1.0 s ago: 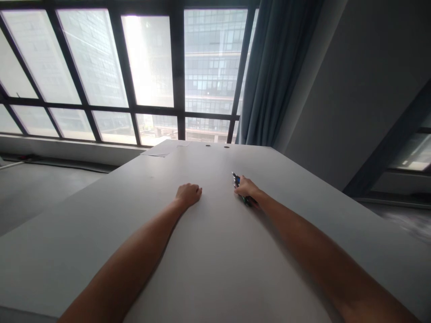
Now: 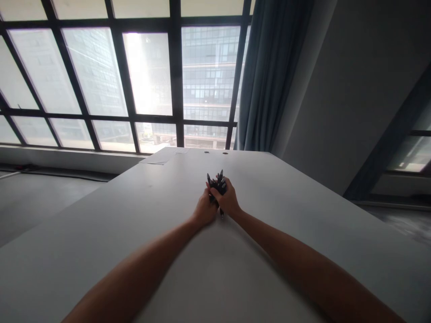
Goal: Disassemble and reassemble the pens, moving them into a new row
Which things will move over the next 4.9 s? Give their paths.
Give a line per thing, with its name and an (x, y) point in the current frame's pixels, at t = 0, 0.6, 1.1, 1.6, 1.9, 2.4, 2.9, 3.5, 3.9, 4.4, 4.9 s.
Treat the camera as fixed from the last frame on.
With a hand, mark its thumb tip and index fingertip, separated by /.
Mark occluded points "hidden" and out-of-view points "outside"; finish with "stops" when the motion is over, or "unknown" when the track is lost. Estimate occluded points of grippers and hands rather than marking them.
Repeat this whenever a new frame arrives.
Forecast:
bundle of pens: (217, 190) (216, 187) (206, 191) (170, 190) (169, 191) (170, 190) (188, 185) (231, 188) (229, 188) (230, 187) (226, 188)
left hand: (218, 200)/(216, 188) (219, 201)/(216, 186) (209, 196)/(207, 188) (176, 192)/(166, 188) (181, 192)/(164, 187) (179, 192)/(169, 189) (193, 187)/(187, 182) (232, 192)/(233, 182) (227, 194)/(223, 179) (229, 184)/(228, 183) (223, 192)/(220, 186)
right hand: (212, 188)/(216, 179) (209, 178)/(215, 178) (205, 185)/(207, 178) (248, 204)/(249, 196) (264, 204)/(263, 198) (270, 204)/(268, 202) (270, 204)/(268, 203) (270, 204)/(269, 203) (252, 201)/(253, 188) (229, 192)/(231, 179) (234, 195)/(237, 190)

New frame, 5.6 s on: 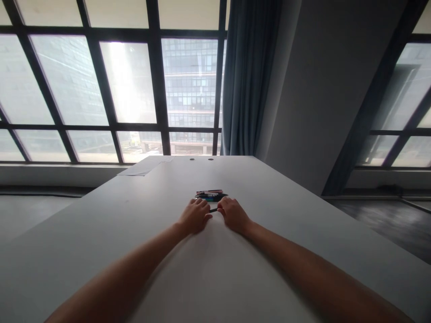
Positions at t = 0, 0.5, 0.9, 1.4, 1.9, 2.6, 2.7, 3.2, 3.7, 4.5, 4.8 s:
pen with black grip: (210, 211) (212, 218) (211, 218) (211, 220) (212, 221) (210, 219) (210, 220) (210, 220) (210, 220) (205, 223) (204, 219)
left hand: (211, 215)/(209, 214) (213, 223)/(213, 219) (212, 222)/(210, 220) (212, 223)/(210, 221) (212, 224)/(211, 221) (211, 223)/(210, 221) (211, 223)/(210, 221) (209, 222)/(209, 220) (209, 222)/(210, 221) (214, 224)/(207, 223) (212, 222)/(216, 216)
right hand: (220, 209)/(219, 210) (221, 214)/(222, 225) (220, 214)/(219, 223) (219, 216)/(220, 224) (219, 220)/(220, 223) (215, 223)/(216, 216) (218, 218)/(218, 222) (219, 216)/(220, 220) (219, 217)/(220, 223) (218, 223)/(215, 221) (219, 221)/(215, 219)

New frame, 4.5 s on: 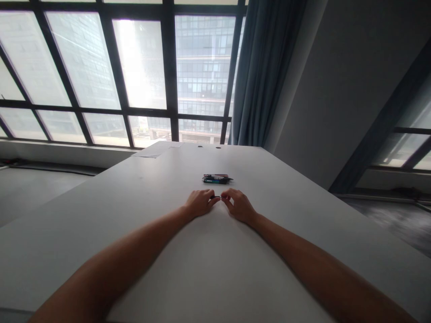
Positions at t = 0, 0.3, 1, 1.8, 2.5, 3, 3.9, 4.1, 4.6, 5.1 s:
pen with black grip: (212, 197) (211, 195) (200, 196) (200, 197) (200, 198) (200, 199) (200, 197) (199, 197) stops
small pen tip cone: hidden (222, 194) (224, 192) (224, 192) (229, 189) (232, 188) hidden hidden hidden hidden
left hand: (219, 199)/(213, 199) (218, 197)/(222, 193) (215, 197)/(219, 195) (216, 200)/(218, 200) (216, 200)/(216, 202) (216, 200)/(216, 201) (217, 198)/(216, 199) (217, 198)/(216, 199) (214, 195)/(214, 195) (214, 194)/(213, 194)
right hand: (223, 198)/(221, 197) (225, 196)/(221, 195) (228, 196)/(224, 193) (228, 196)/(224, 193) (232, 188)/(232, 188) (238, 187)/(234, 187) (222, 197)/(219, 195) (221, 197)/(218, 198) (226, 192)/(224, 192) (225, 192)/(223, 193)

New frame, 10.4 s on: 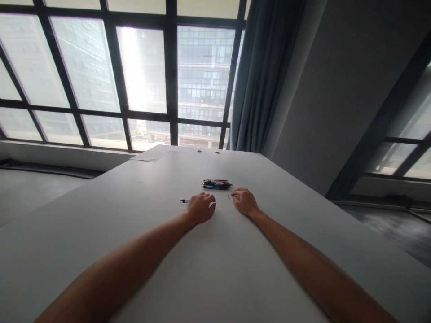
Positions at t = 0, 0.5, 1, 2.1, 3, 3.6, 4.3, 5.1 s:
pen with black grip: (197, 202) (197, 202) (200, 199) (193, 199) (193, 201) (191, 198) (199, 193) (205, 196)
left hand: (215, 204)/(214, 203) (215, 204)/(214, 203) (217, 202)/(218, 203) (211, 194)/(210, 196) (211, 196)/(209, 199) (205, 200)/(209, 190) (204, 204)/(215, 200) (196, 198)/(202, 188)
right hand: (235, 196)/(231, 196) (239, 198)/(235, 197) (219, 202)/(218, 202) (230, 194)/(231, 201) (229, 198)/(229, 202) (230, 202)/(232, 205) (230, 197)/(231, 201) (257, 191)/(256, 192)

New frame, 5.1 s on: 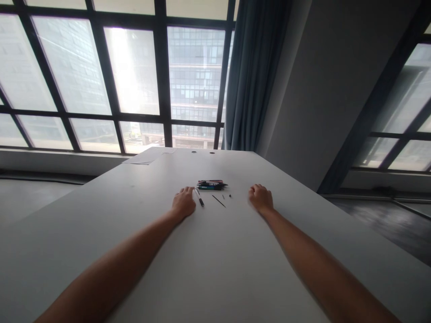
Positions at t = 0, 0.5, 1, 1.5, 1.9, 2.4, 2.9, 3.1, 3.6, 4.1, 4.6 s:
thin ink refill: (219, 201) (217, 199) (218, 200) (217, 196) (217, 197) (209, 195) (208, 193) (209, 193) (210, 199) (211, 201) hidden
small pen spring: (224, 196) hidden hidden hidden hidden hidden hidden hidden (216, 198) (215, 200) hidden
left hand: (191, 200)/(197, 189) (201, 202)/(208, 196) (201, 198)/(204, 197) (204, 198)/(204, 198) (204, 199)/(204, 198) (205, 200)/(205, 198) (205, 196)/(207, 193) (206, 197)/(209, 194) (207, 201)/(209, 200) (208, 203)/(211, 202) (210, 206)/(213, 204)
right hand: (251, 189)/(250, 191) (221, 201)/(222, 202) (225, 200)/(224, 202) (225, 196)/(223, 197) (225, 196)/(223, 198) (221, 199)/(217, 188) (225, 200)/(220, 200) (223, 202)/(218, 203) (221, 199)/(215, 195) (218, 200)/(212, 198) (215, 204)/(211, 202)

